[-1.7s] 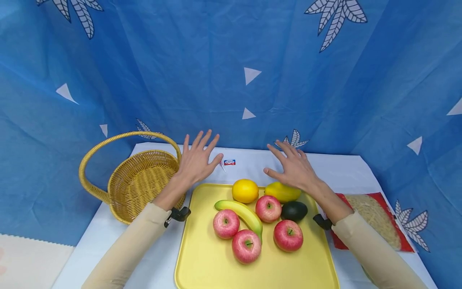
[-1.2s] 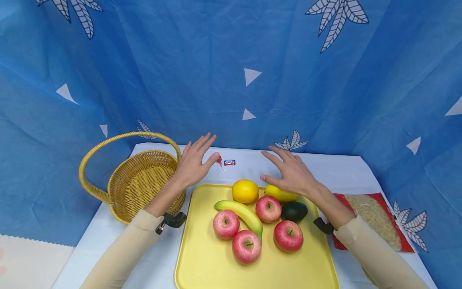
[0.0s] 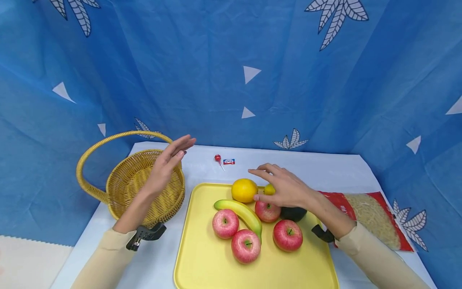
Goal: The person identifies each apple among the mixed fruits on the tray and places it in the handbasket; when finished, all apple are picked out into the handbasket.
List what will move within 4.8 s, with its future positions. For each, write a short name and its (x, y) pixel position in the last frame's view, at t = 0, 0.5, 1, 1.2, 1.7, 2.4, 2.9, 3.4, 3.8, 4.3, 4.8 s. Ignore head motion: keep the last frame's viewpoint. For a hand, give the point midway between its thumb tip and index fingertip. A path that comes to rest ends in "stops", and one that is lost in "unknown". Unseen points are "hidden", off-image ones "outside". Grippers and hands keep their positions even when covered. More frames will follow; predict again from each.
left hand: (184, 144) (171, 145) (148, 139) (140, 136) (126, 137) (101, 136) (87, 140) (85, 148) (84, 154) stops
right hand: (251, 186) (248, 197) (246, 207) (245, 210) (244, 218) (242, 230) (242, 235) (241, 242) (240, 246) (241, 252) (241, 254)

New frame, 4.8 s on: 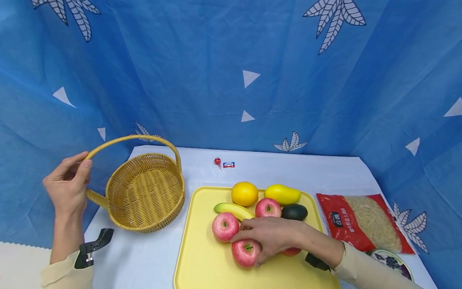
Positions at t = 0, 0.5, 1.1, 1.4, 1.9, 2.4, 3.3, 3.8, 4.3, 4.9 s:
red-pink apple: (247, 251) (247, 251) (247, 251) (246, 252) (247, 252) (246, 253) (243, 245) (236, 237) (230, 225) (220, 219)
right hand: (242, 258) (242, 259) (241, 259) (241, 259) (242, 258) (241, 259) (237, 251) (230, 244) (224, 229) (214, 224)

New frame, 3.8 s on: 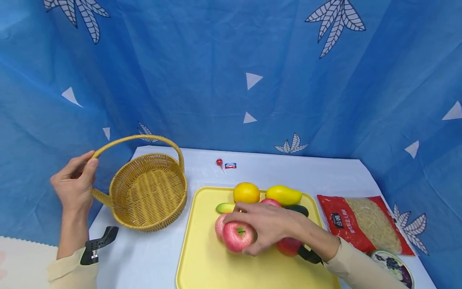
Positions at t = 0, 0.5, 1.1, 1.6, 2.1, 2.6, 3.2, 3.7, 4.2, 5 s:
red-pink apple: (238, 235) (233, 224) (223, 217) (213, 208) (203, 203) (194, 199) (179, 196) (168, 196) (163, 197) (159, 204)
right hand: (232, 242) (226, 228) (217, 223) (208, 213) (197, 208) (188, 205) (173, 199) (161, 199) (156, 200) (152, 209)

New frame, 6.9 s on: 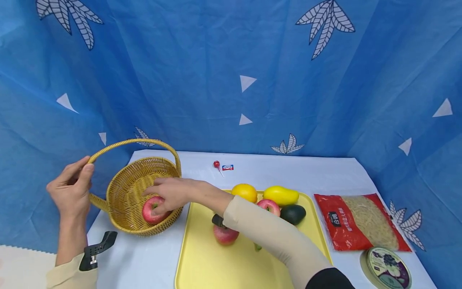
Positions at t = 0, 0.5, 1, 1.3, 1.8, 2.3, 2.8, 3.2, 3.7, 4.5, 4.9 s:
right hand: (144, 208) (152, 218) (173, 217) (186, 214) (201, 212) (209, 217) (214, 223) (216, 227) (218, 229) (220, 235) (220, 237)

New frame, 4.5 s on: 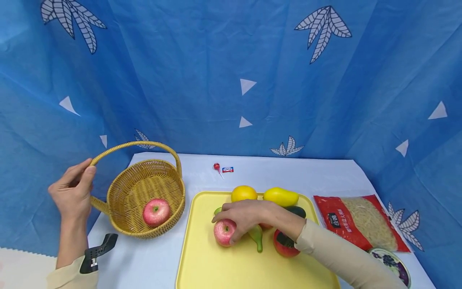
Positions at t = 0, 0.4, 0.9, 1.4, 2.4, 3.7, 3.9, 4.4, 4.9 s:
smaller pink apple: (226, 232) (226, 232) (226, 232) (226, 232) (223, 229) (213, 221) (211, 219) (208, 216) (203, 213)
right hand: (220, 237) (221, 239) (221, 239) (222, 239) (218, 235) (207, 228) (205, 227) (201, 223) (196, 219)

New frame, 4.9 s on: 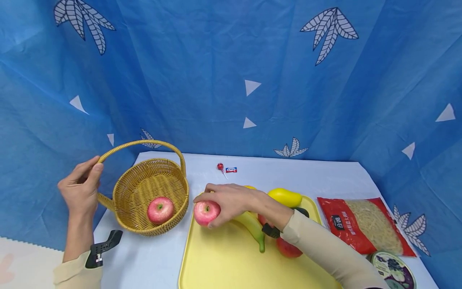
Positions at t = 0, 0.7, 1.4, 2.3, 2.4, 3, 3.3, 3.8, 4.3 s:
smaller pink apple: (207, 212) (201, 206) (195, 202) (191, 199) (190, 199) (187, 197) (185, 195) (177, 193) (174, 192)
right hand: (199, 218) (193, 211) (187, 206) (182, 203) (181, 203) (178, 201) (176, 199) (170, 197) (167, 196)

